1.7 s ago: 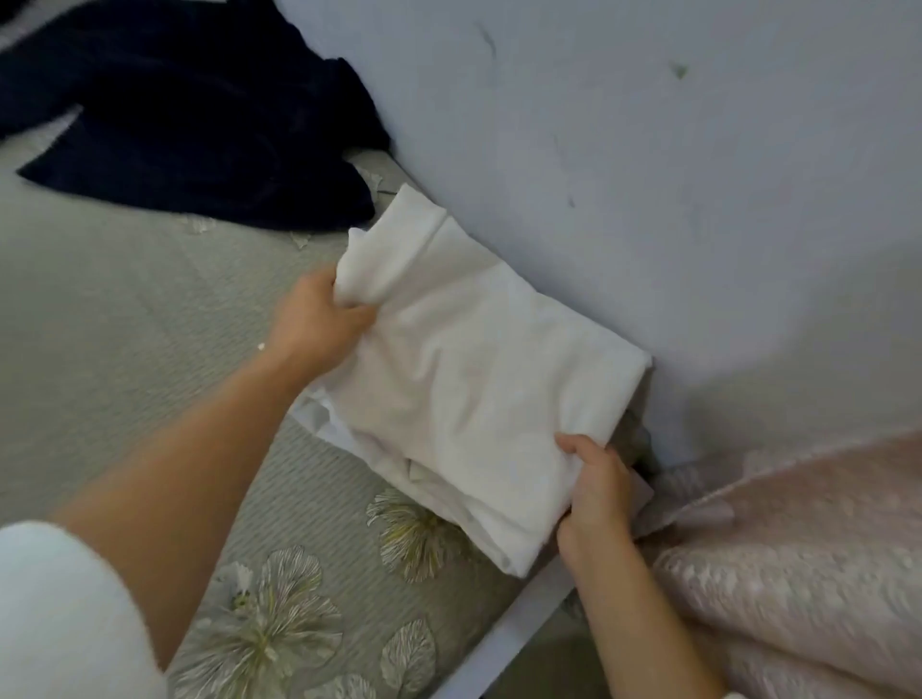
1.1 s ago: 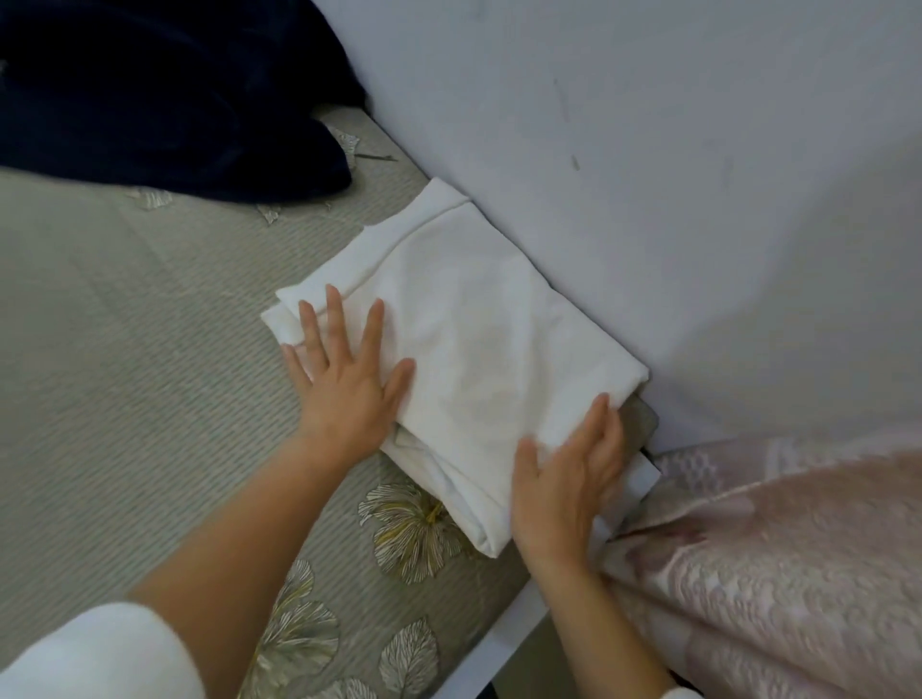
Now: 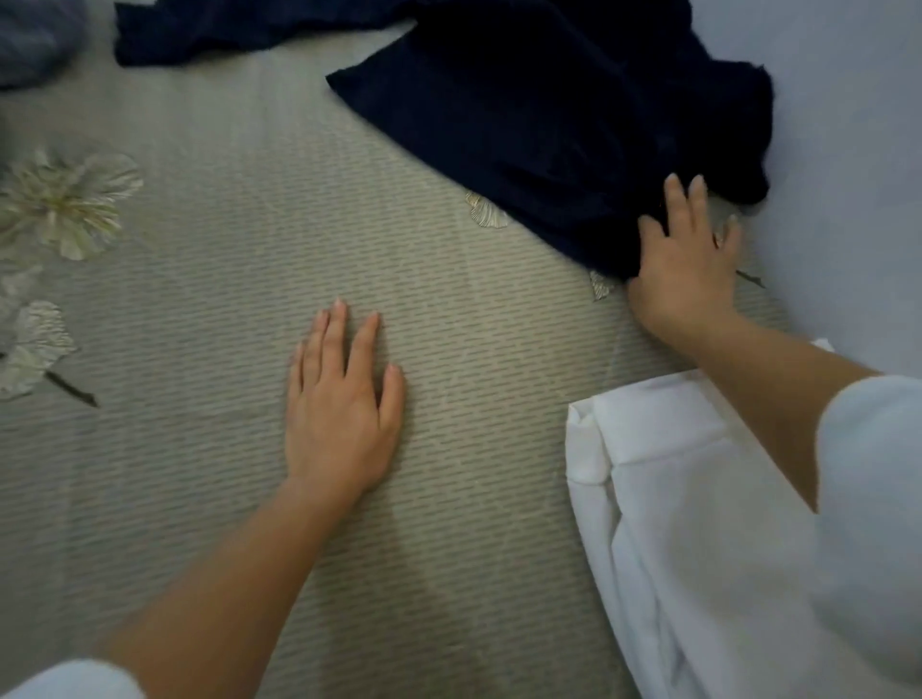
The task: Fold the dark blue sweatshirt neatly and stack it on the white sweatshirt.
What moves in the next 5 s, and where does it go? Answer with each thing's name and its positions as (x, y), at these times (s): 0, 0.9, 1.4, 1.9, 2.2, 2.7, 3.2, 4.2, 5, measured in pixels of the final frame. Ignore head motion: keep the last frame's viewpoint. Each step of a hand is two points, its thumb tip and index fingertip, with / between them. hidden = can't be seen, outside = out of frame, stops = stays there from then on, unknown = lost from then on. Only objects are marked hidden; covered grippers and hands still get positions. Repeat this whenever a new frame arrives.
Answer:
dark blue sweatshirt: (562, 115) (312, 449) (234, 593) (172, 686) outside hidden hidden hidden hidden
left hand: (393, 365)/(368, 311) outside outside outside outside unknown
right hand: (645, 275)/(653, 214) (288, 646)/(264, 637) (406, 611)/(410, 551) outside outside/(395, 621) unknown

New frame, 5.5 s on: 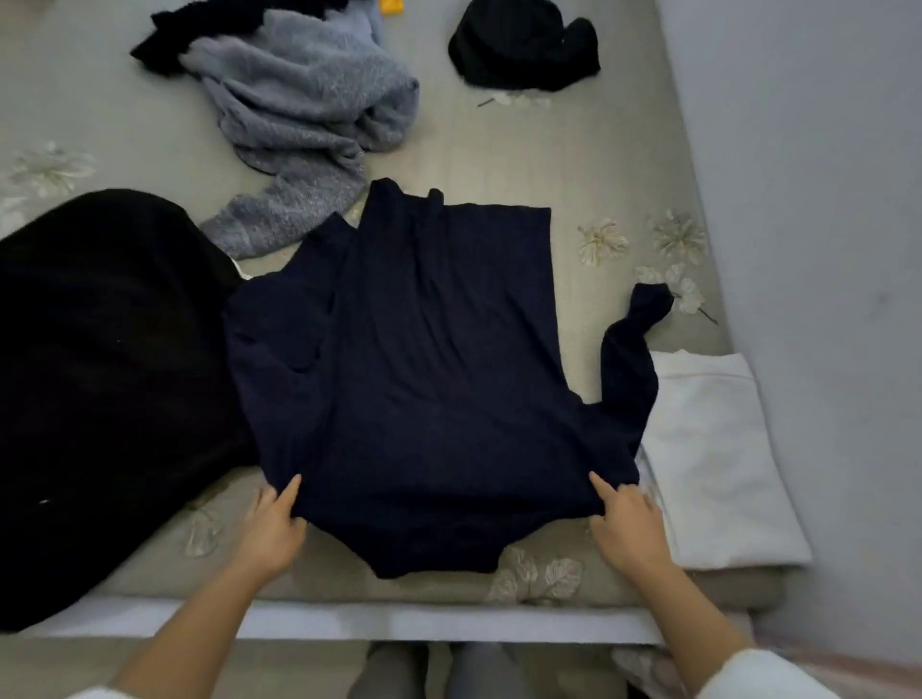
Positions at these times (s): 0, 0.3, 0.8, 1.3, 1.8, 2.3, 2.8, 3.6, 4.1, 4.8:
dark blue sweatshirt: (439, 389) (444, 381) (449, 377) (449, 378) (445, 313) (443, 297) (454, 317) (463, 339) (457, 348) (448, 363)
left hand: (293, 520)/(295, 473) (333, 533)/(331, 527) (373, 566)/(362, 578) (383, 344)/(387, 358) (366, 210)/(357, 206) (354, 176)/(357, 179) (438, 267)/(430, 237) (536, 407)/(519, 374) (562, 420)/(543, 383) (564, 526)/(564, 516)
right hand: (596, 503)/(594, 456) (579, 534)/(589, 513) (500, 563)/(505, 579) (513, 353)/(514, 373) (523, 231)/(536, 229) (557, 216)/(561, 219) (520, 260)/(529, 238) (630, 334)/(643, 347) unknown

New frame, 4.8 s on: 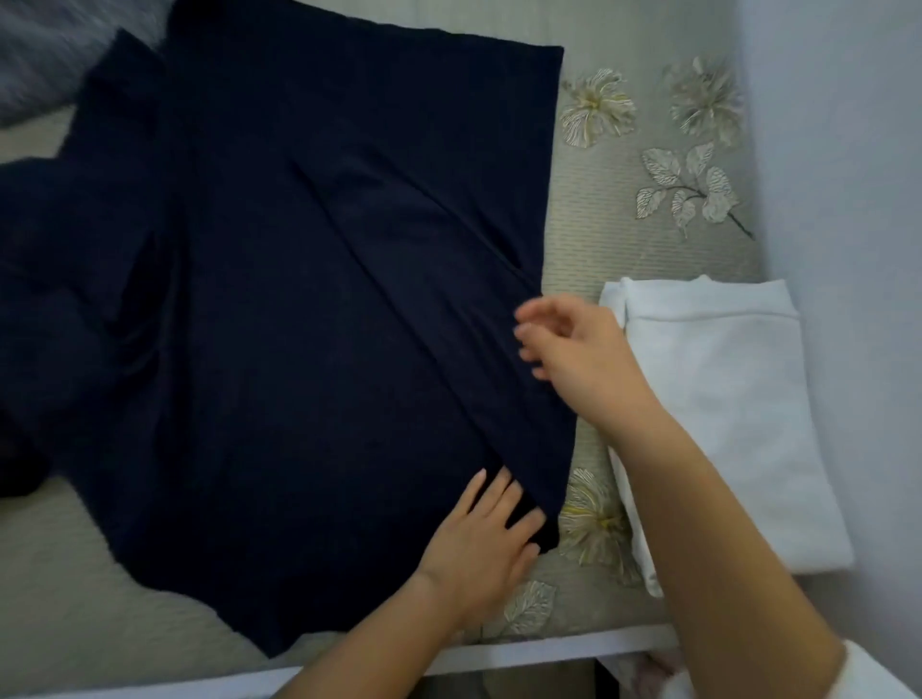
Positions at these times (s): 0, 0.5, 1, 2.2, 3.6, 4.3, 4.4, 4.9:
dark blue sweatshirt: (346, 317) (357, 315) (353, 299) (328, 313) (330, 299) (321, 290) (315, 291) (300, 294)
left hand: (532, 546)/(532, 522) (365, 315)/(349, 282) (359, 151)/(359, 75) (444, 518)/(505, 479) (153, 278)/(151, 253) (199, 374)/(160, 317) (184, 376)/(147, 318) (206, 459)/(238, 359)
right hand: (518, 321)/(510, 310) (477, 441)/(505, 423) (475, 399)/(496, 401) (563, 359)/(551, 346) (299, 343)/(298, 314) (187, 233)/(217, 235) (184, 195)/(188, 203) (372, 200)/(379, 184)

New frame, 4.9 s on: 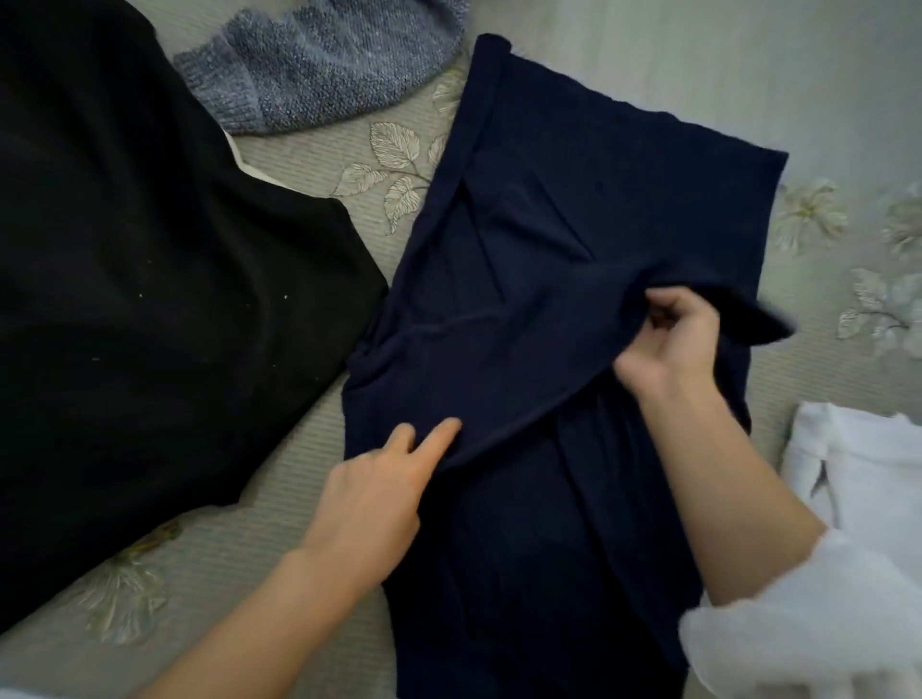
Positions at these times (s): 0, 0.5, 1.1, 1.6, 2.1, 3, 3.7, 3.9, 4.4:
dark blue sweatshirt: (555, 375) (573, 377) (570, 395) (555, 384) (563, 401) (599, 469) (599, 542) (606, 472) (559, 407)
left hand: (402, 511)/(450, 414) (362, 553)/(429, 432) (417, 547)/(438, 478) (335, 348)/(328, 322) (367, 560)/(387, 511) (450, 674)/(422, 644) (490, 603)/(483, 569) (505, 419)/(520, 400) (501, 368)/(504, 318)
right hand: (641, 294)/(652, 280) (718, 251)/(722, 241) (707, 328)/(728, 318) (716, 317)/(736, 312) (603, 463)/(623, 410) (707, 683)/(652, 630) (769, 598)/(769, 613) (784, 453)/(777, 448) (667, 397)/(693, 354)

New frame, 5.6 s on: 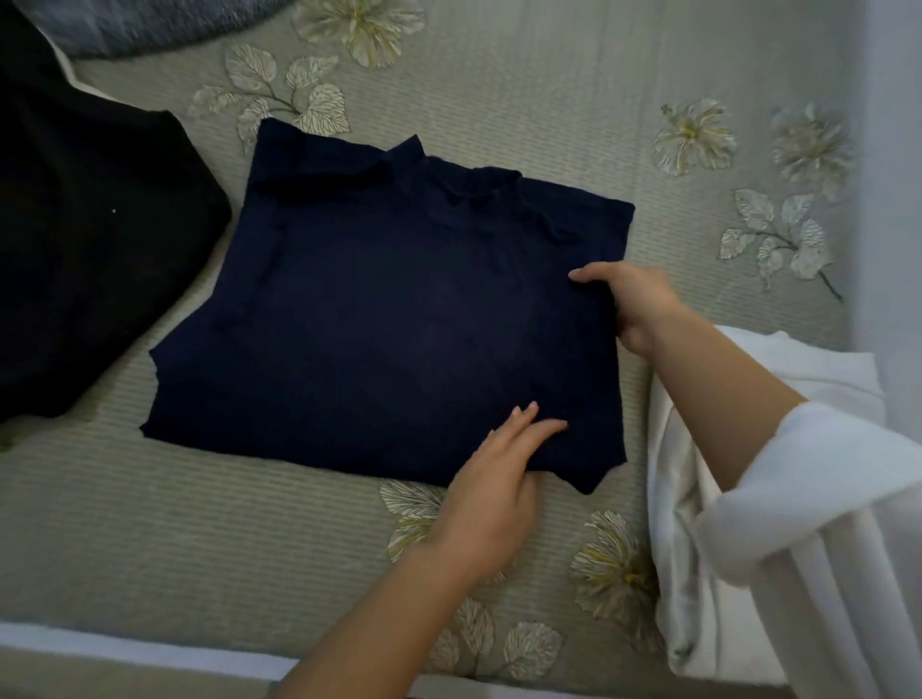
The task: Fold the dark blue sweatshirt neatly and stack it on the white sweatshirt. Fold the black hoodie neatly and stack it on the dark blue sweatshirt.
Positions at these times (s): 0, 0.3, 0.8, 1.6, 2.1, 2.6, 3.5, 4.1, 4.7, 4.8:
dark blue sweatshirt: (403, 310) (327, 302) (292, 310) (350, 404) (365, 407) (357, 418) (818, 533) (780, 488) (774, 460) (774, 460)
left hand: (519, 465)/(564, 410) (376, 407)/(374, 381) (172, 438)/(206, 433) (173, 465)/(116, 450) (259, 446)/(207, 408) (209, 492)/(216, 476) (895, 370)/outside (781, 484)/(799, 441) (678, 480)/(662, 423) (569, 476)/(556, 414)
right hand: (566, 281)/(575, 272) (459, 168)/(482, 159) (327, 212)/(351, 189) (504, 436)/(498, 475) (444, 352)/(452, 302) (469, 363)/(482, 359) outside (806, 659)/(790, 655) (750, 513)/(758, 494) (656, 494)/(661, 469)

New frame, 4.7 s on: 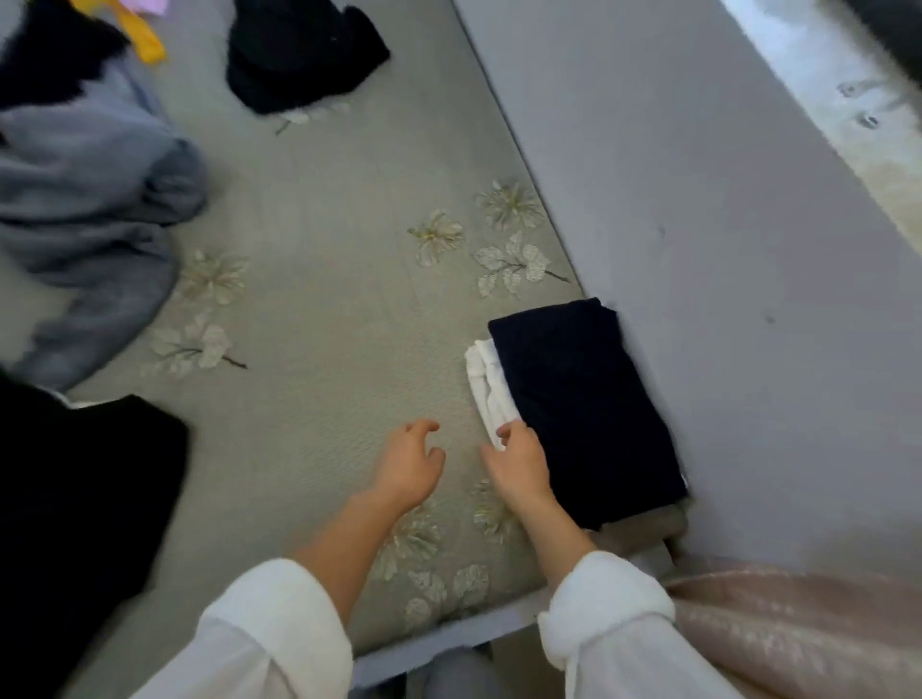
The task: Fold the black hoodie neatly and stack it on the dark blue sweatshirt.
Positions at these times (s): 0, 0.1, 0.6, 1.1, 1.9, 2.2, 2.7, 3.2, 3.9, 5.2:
black hoodie with cream lining: (79, 504) (79, 504) (79, 504) (79, 504) outside outside outside outside outside outside
left hand: (437, 447)/(433, 423) (380, 472)/(377, 446) (32, 637)/(41, 610) outside outside outside outside outside unknown
right hand: (483, 444)/(497, 431) (433, 458)/(447, 444) (138, 567)/(165, 541) outside outside (30, 595)/(21, 588) outside outside outside outside

